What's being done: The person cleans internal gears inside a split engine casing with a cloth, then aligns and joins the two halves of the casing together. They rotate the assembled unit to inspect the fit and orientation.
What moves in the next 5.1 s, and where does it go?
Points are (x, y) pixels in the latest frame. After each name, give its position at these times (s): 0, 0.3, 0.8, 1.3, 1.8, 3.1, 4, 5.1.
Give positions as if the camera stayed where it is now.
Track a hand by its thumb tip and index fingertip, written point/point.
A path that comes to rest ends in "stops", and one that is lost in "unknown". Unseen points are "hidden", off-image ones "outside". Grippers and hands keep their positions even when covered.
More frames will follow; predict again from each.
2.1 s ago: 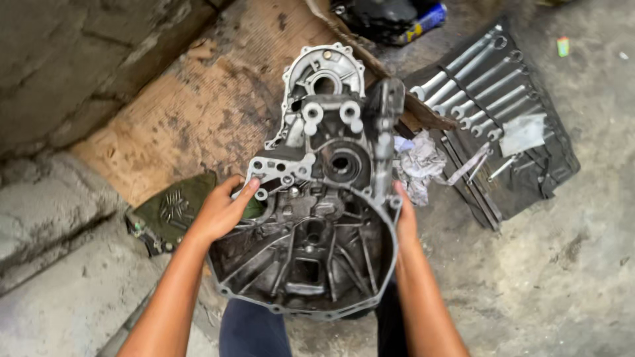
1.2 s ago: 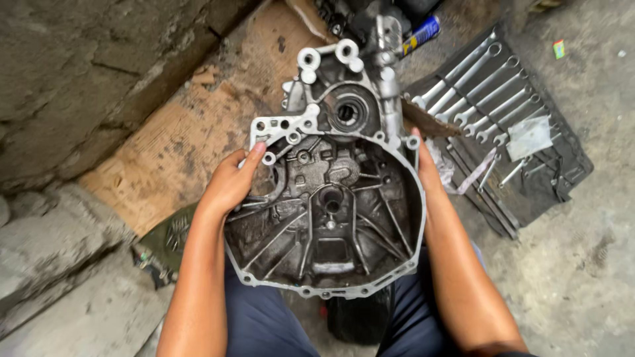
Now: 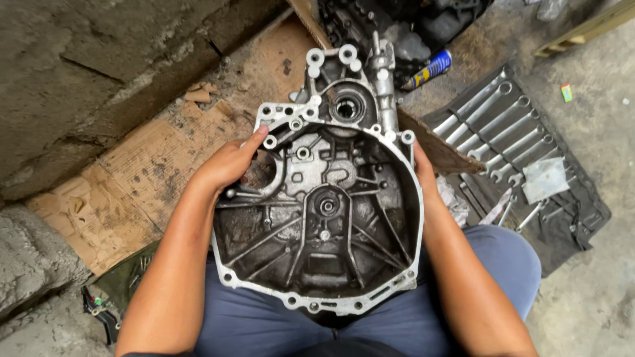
aluminium bell housing casing half: (322, 188) (324, 191) (327, 190) (328, 192) (328, 193) (328, 201) (331, 184) (329, 183)
left hand: (264, 129)/(258, 153) (270, 129)/(263, 157) (271, 130)/(261, 151) (276, 132)/(265, 154) (282, 131)/(265, 145) (288, 145)/(269, 150) (296, 124)/(274, 148) (281, 142)/(280, 145)
right hand: (415, 138)/(390, 137) (417, 145)/(392, 146) (431, 145)/(405, 143) (430, 146)/(404, 144) (432, 154)/(402, 150) (440, 177)/(406, 167) (428, 150)/(396, 145) (417, 160)/(395, 160)

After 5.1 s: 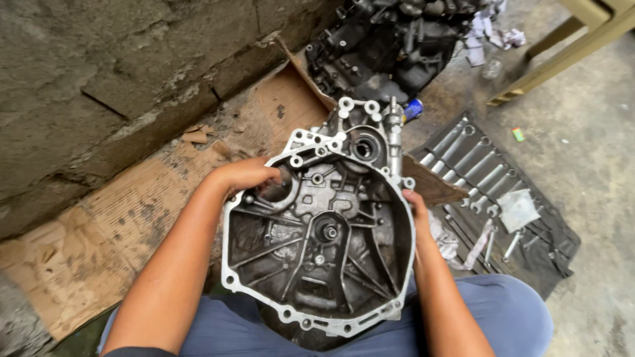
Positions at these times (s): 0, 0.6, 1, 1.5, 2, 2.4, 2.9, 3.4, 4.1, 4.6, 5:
aluminium bell housing casing half: (325, 216) (330, 222) (330, 219) (334, 220) (332, 221) (331, 220) (331, 221) (327, 220) (325, 226) (322, 226) (316, 230)
left hand: (279, 177)/(278, 180) (269, 192)/(261, 188) (266, 194)/(256, 188) (265, 197)/(253, 193) (264, 201)/(250, 192) (264, 197)/(253, 192) (269, 191)/(257, 184) (263, 198)/(253, 188) (217, 229)/(222, 223) (226, 264)/(221, 252) (218, 283)/(216, 269)
right hand: (406, 191)/(386, 193) (412, 185)/(399, 184) (406, 186)/(397, 185) (412, 185)/(410, 177) (414, 194)/(413, 189) (404, 197)/(408, 190) (426, 192)/(413, 191) (432, 136)/(408, 141) (402, 121)/(395, 127) (405, 120)/(396, 124) (389, 117)/(382, 122)

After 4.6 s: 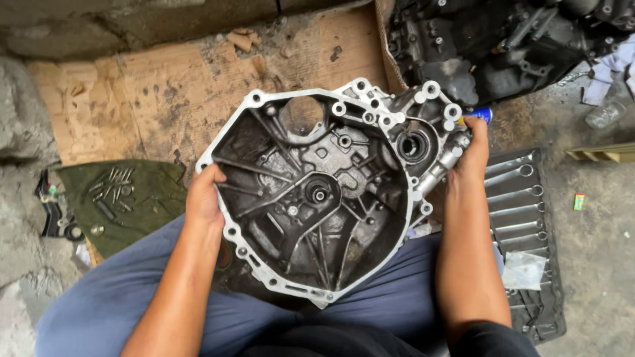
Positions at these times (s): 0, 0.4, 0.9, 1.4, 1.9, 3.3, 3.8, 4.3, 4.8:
aluminium bell housing casing half: (322, 183) (315, 184) (295, 171) (302, 168) (305, 174) (298, 171) (326, 164) (312, 173) (305, 166)
left hand: (219, 172)/(220, 159) (206, 185)/(211, 172) (186, 179)/(193, 157) (194, 167)/(199, 150) (207, 198)/(213, 182) (216, 101)/(221, 95) (247, 136)/(246, 137) (226, 154)/(216, 155) (211, 144)/(202, 138)
right hand: (470, 119)/(458, 119) (453, 107)/(443, 109) (428, 91)/(422, 102) (438, 94)/(435, 99) (423, 69)/(415, 74) (435, 183)/(432, 185) (461, 173)/(444, 166) (458, 152)/(442, 144) (454, 153)/(436, 147)

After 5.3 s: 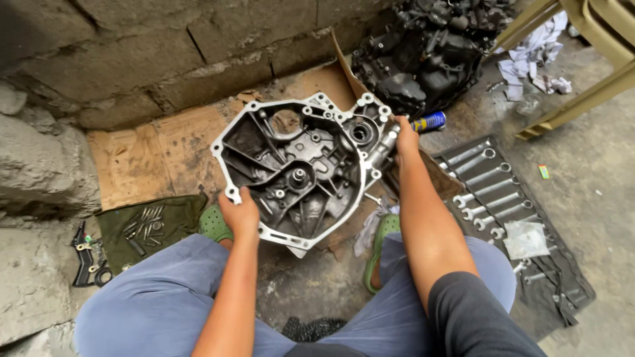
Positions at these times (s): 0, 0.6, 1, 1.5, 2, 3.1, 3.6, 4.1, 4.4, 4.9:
aluminium bell housing casing half: (306, 167) (307, 155) (297, 136) (300, 127) (293, 157) (287, 175) (280, 181) (287, 174) stops
left hand: (241, 174)/(225, 178) (243, 123)/(233, 117) (232, 114)/(222, 113) (231, 107)/(227, 108) (230, 146)/(215, 141) (221, 185)/(210, 179) (215, 192)/(208, 186) (217, 181)/(205, 174) stops
right hand: (396, 107)/(388, 115) (416, 150)/(399, 163) (390, 115)/(386, 126) (390, 98)/(386, 109) (404, 150)/(398, 159) (390, 135)/(394, 142) (393, 153)/(394, 161) (396, 154)/(398, 159) (400, 150)/(401, 157) (394, 150)/(396, 156)

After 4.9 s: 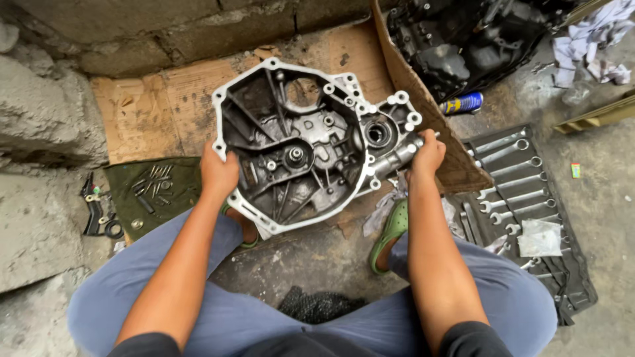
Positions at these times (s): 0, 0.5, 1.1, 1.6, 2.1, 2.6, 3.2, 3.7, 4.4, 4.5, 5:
aluminium bell housing casing half: (306, 146) (306, 141) (319, 141) (300, 144) (286, 152) (272, 152) (287, 144) (296, 144) (285, 143) (278, 145) (257, 140)
left hand: (232, 146)/(222, 135) (232, 131)/(222, 117) (246, 124)/(234, 107) (226, 139)/(216, 125) (212, 160)/(194, 148) (208, 166)/(195, 157) (214, 146)/(203, 132) (220, 143)/(210, 130) (208, 144)/(193, 131) (202, 146)/(185, 131) (184, 148)/(165, 142)
right hand: (427, 130)/(427, 137) (429, 136)/(422, 142) (429, 147)/(421, 151) (419, 131)/(411, 137) (405, 112)/(404, 121) (397, 106)/(402, 113) (414, 119)/(408, 127) (415, 129)/(408, 135) (406, 119)/(402, 128) (402, 118)/(403, 128) (374, 77)/(386, 89)

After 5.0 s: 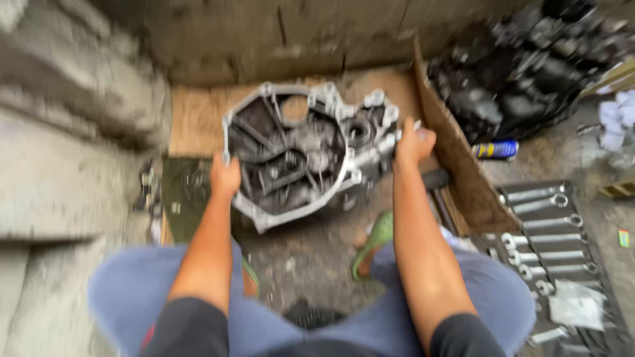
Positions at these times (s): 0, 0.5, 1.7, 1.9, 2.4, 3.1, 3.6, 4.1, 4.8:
aluminium bell housing casing half: (300, 151) (299, 157) (272, 159) (265, 155) (255, 138) (262, 133) (276, 118) (277, 119) (293, 118)
casing half with internal gears: hidden hidden (323, 183) (317, 185) (295, 181) (296, 182) (295, 172) (297, 173) (307, 171)
left hand: (239, 148)/(226, 141) (237, 176)/(224, 170) (225, 198)/(212, 202) (222, 200)/(204, 208) (248, 185)/(235, 189) (261, 162)/(233, 148) (265, 136)/(245, 115) (259, 135)/(238, 111) (261, 130)/(235, 96)
right hand: (410, 111)/(420, 124) (392, 93)/(404, 102) (318, 68)/(329, 77) (302, 63)/(316, 62) (287, 66)/(297, 66) (312, 68)/(318, 68) (331, 58)/(336, 61) (327, 64)/(334, 69) (323, 76)/(337, 74)

